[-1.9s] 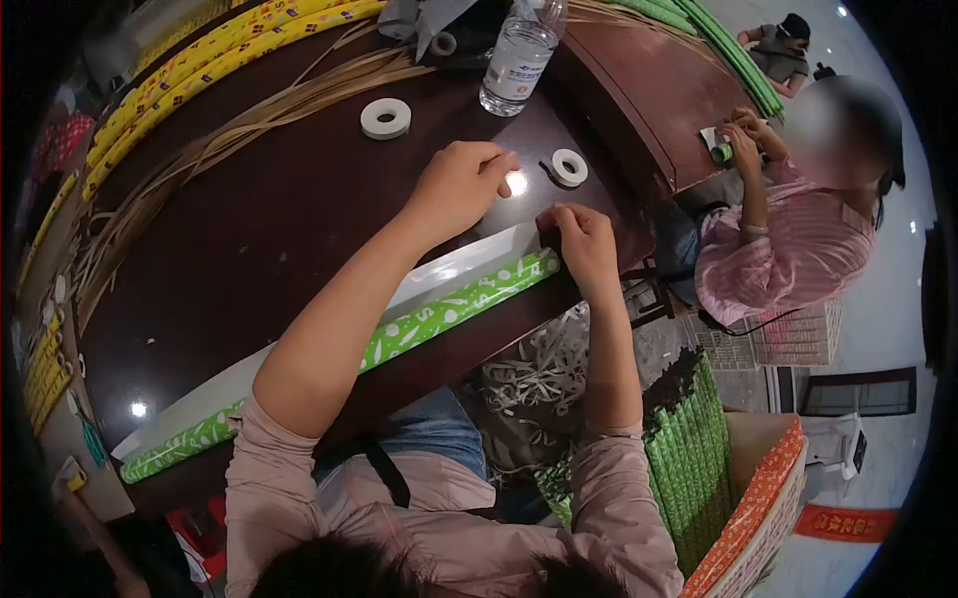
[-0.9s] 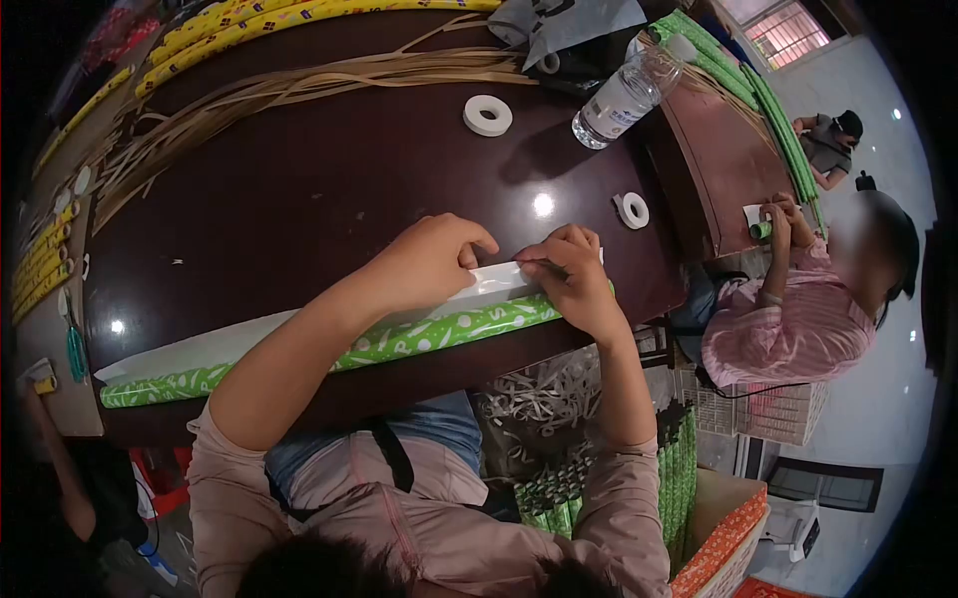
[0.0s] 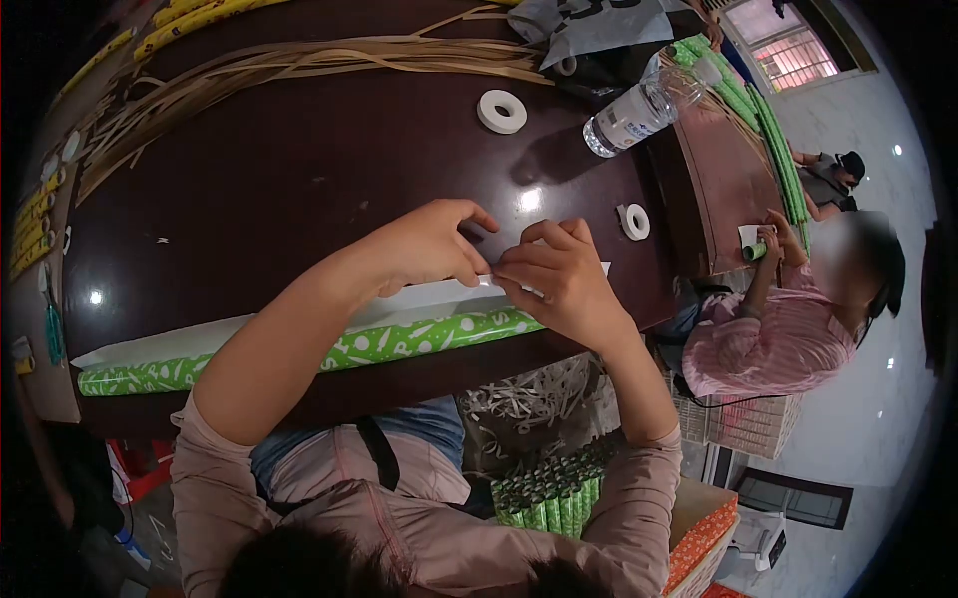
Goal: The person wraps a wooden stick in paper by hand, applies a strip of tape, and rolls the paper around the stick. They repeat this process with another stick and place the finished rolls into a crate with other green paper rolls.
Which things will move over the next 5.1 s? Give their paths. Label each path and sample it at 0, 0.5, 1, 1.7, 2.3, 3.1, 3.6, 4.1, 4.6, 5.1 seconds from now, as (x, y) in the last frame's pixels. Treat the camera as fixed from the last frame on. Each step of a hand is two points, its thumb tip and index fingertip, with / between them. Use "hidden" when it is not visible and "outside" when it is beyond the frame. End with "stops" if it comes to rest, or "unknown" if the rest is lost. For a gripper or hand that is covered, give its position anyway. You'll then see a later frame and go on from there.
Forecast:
green patterned wrapping paper roll: (367, 341) (363, 344) (362, 345) (360, 344) (361, 345) (384, 338) stops
right hand: (509, 286)/(505, 273) (507, 289)/(499, 277) (500, 284)/(497, 273) (549, 250)/(553, 246) (745, 297)/(734, 301) (597, 268)/(592, 257) (620, 284)/(599, 262) (616, 267)/(609, 248) (614, 276)/(607, 261) (633, 257)/(625, 235)

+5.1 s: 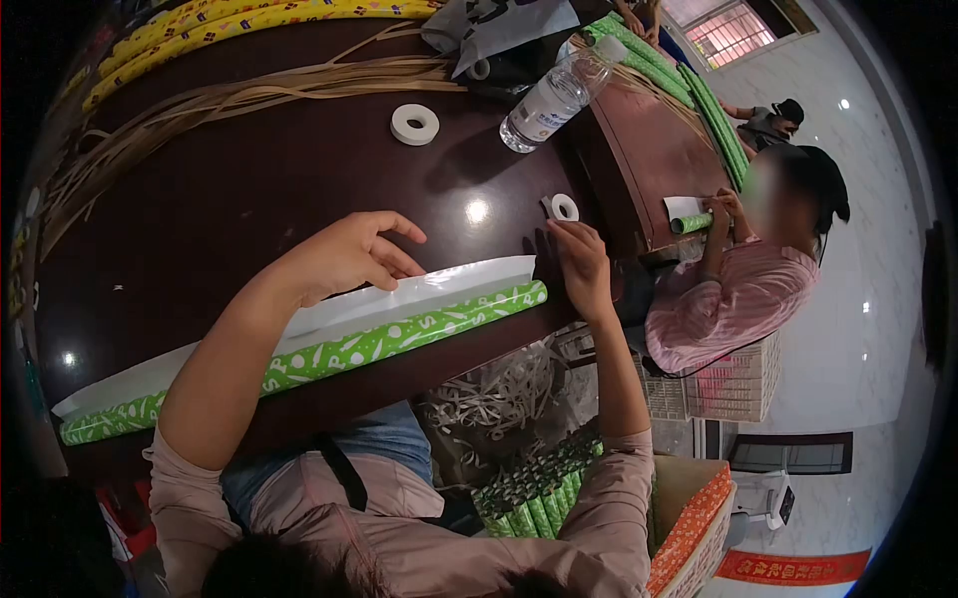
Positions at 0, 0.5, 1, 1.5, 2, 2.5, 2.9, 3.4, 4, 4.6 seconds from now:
green patterned wrapping paper roll: (326, 356) (325, 355) (281, 370) (205, 377) (214, 372) (234, 387) (209, 400) (202, 406) (229, 400) (263, 383)
left hand: (393, 290)/(420, 245) (396, 289)/(422, 246) (398, 294)/(425, 249) (421, 222)/(443, 187) (249, 427)/(247, 395) (151, 441)/(137, 408) (155, 442)/(140, 412) (164, 441)/(146, 411) (166, 446)/(152, 416) (163, 445)/(152, 415)
right hand: (562, 244)/(549, 223) (516, 258)/(512, 261) (401, 327)/(407, 290) (354, 370)/(335, 332) (359, 357)/(345, 327) (388, 346)/(384, 312) (266, 342)/(259, 315) (264, 350)/(265, 332) (273, 371)/(276, 357) (265, 349)/(267, 324)

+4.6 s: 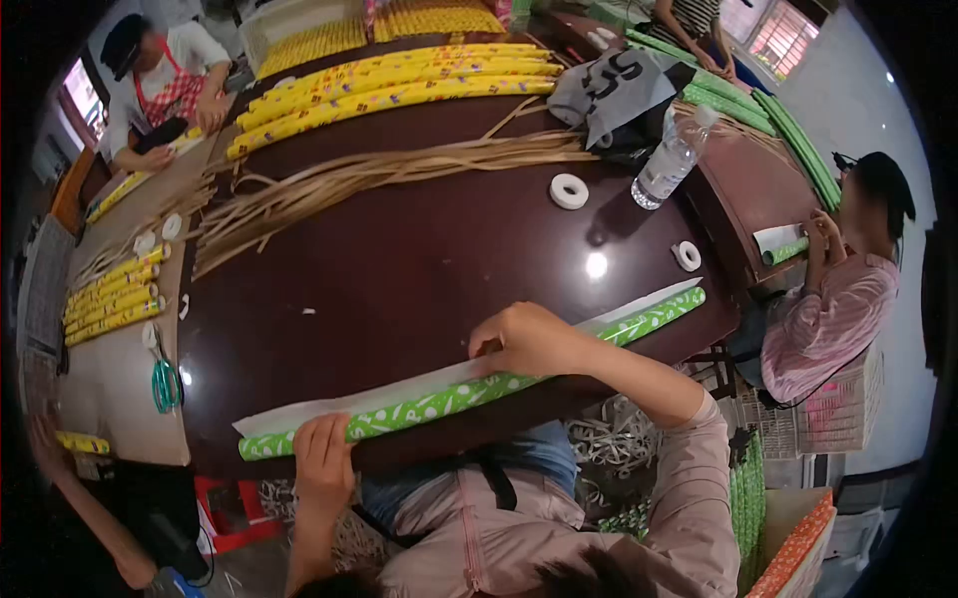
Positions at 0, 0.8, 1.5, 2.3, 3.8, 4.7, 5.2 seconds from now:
green patterned wrapping paper roll: (467, 393) (508, 373) (534, 359) (424, 403) (367, 416) stops
long flat brown strip: hidden (438, 165) (403, 449) (395, 473) (354, 427) (348, 431) (348, 431)
left hand: (343, 445)/(342, 418) (353, 439)/(345, 404) (355, 434)/(337, 400) (349, 432)/(342, 399) (277, 451)/(264, 422) stops
right hand: (477, 364)/(476, 346) (423, 162)/(436, 165) (411, 435)/(400, 465) (418, 492)/(417, 474) (278, 404)/(287, 404) (271, 417)/(276, 409) (271, 415)/(277, 408)

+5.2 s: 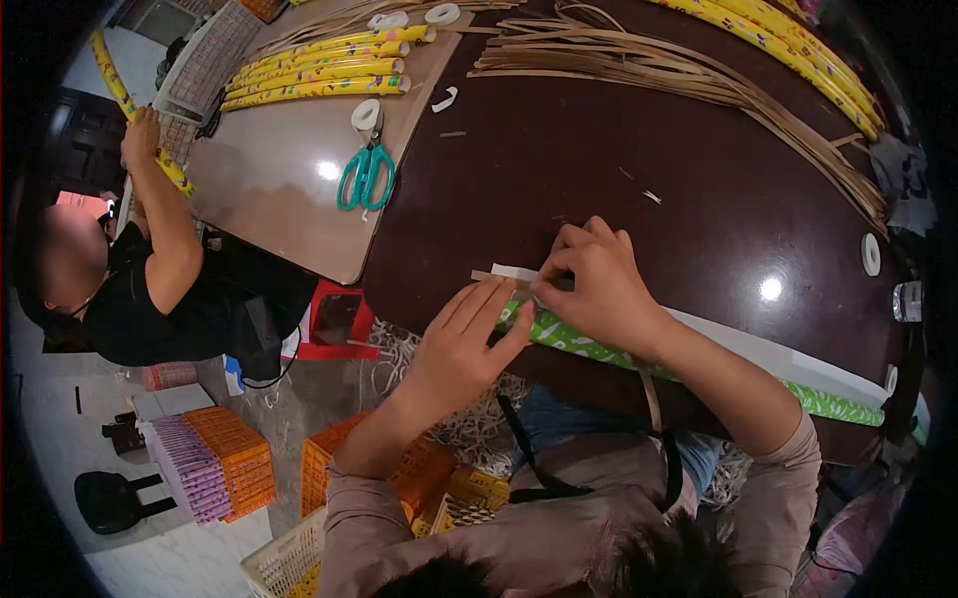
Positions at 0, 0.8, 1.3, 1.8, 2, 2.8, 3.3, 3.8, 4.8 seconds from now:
green patterned wrapping paper roll: (674, 368) (673, 368) (675, 362) (693, 368) (700, 370) (695, 369) (716, 372) (754, 383) (774, 385)
long flat brown strip: (642, 366) (644, 369) (685, 335) (721, 340) (730, 342) (727, 340) (744, 345) (755, 349) (787, 360)
left hand: (516, 337)/(527, 303) (508, 337)/(529, 302) (502, 332)/(529, 304) (490, 329)/(515, 298) (493, 330)/(523, 301) (487, 328)/(521, 297) (513, 335)/(548, 293) (712, 396)/(755, 357) (703, 387)/(739, 356)
right hand: (543, 291)/(550, 285) (570, 317)/(589, 313) (798, 383)/(800, 391) (812, 373)/(821, 374) (809, 370)/(819, 371) (809, 366)/(824, 368) (803, 367)/(825, 375) (803, 368)/(822, 377) (871, 419)/(870, 418)

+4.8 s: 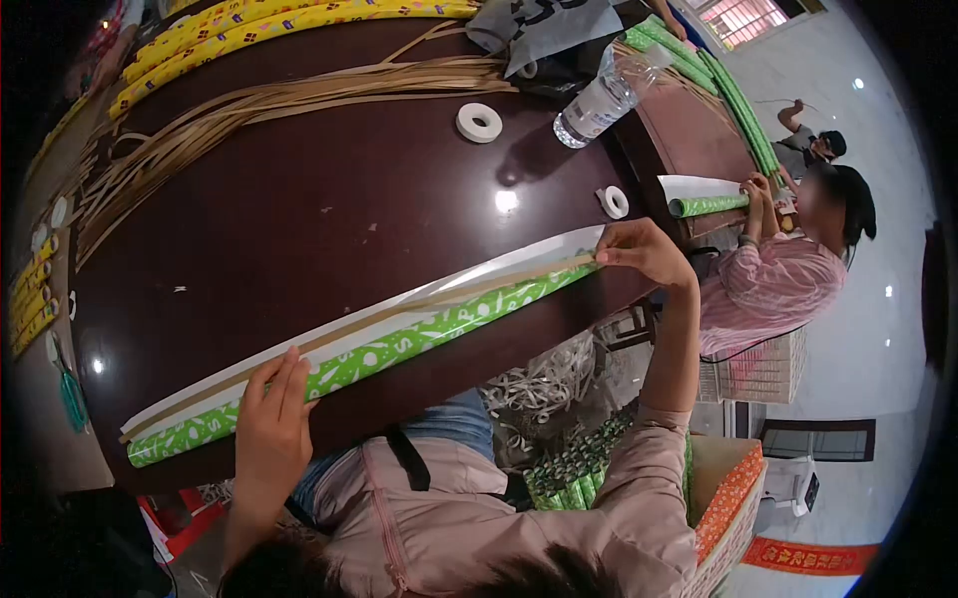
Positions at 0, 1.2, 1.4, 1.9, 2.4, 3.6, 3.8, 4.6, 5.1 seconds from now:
green patterned wrapping paper roll: (386, 347) (426, 331) (423, 329) (373, 357) (286, 391) (323, 403) (336, 400) (360, 391) (358, 392)
long flat brown strip: (377, 317) (417, 298) (413, 298) (364, 324) (256, 364) hidden hidden hidden hidden
left hand: (303, 407)/(303, 363) (298, 406)/(302, 363) (292, 404)/(303, 359) (298, 407)/(300, 368) (305, 409)/(295, 374) (321, 449)/(311, 421) (332, 412)/(327, 370) (348, 419)/(336, 376) (345, 417)/(333, 374)
right hand: (595, 262)/(594, 261) (590, 237)/(605, 233) (597, 229)/(610, 220) (616, 202)/(623, 194) (392, 311)/(380, 300) (434, 382)/(410, 367) (436, 385)/(413, 370) (354, 405)/(346, 427) (357, 403)/(349, 430)

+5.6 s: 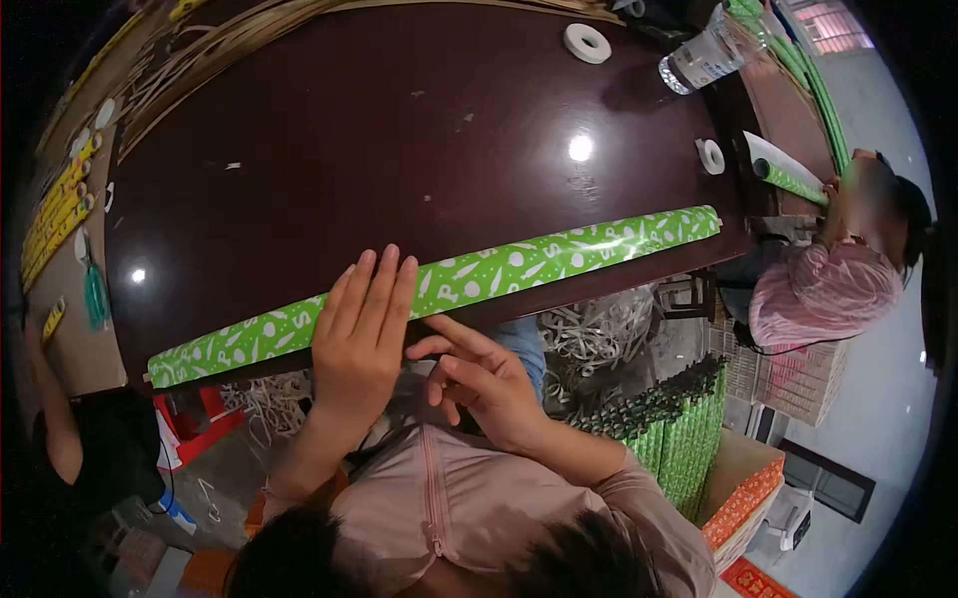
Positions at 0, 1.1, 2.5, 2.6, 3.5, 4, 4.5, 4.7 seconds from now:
green patterned wrapping paper roll: (437, 286) (482, 293) (534, 274) (533, 277) (510, 286) (517, 285) (554, 284) (552, 282)
left hand: (394, 307)/(404, 259) (355, 318)/(377, 281) (336, 314)/(365, 270) (332, 316)/(366, 269) (321, 317)/(358, 272) (322, 317)/(361, 274) (333, 318)/(361, 275) (330, 316)/(363, 274)
right hand: (449, 352)/(427, 315) (537, 295)/(514, 322) (629, 260)/(610, 279) (629, 266)/(609, 285) (641, 303)/(607, 291) (675, 304)/(649, 287) (708, 273)/(699, 273) (710, 267)/(702, 269)

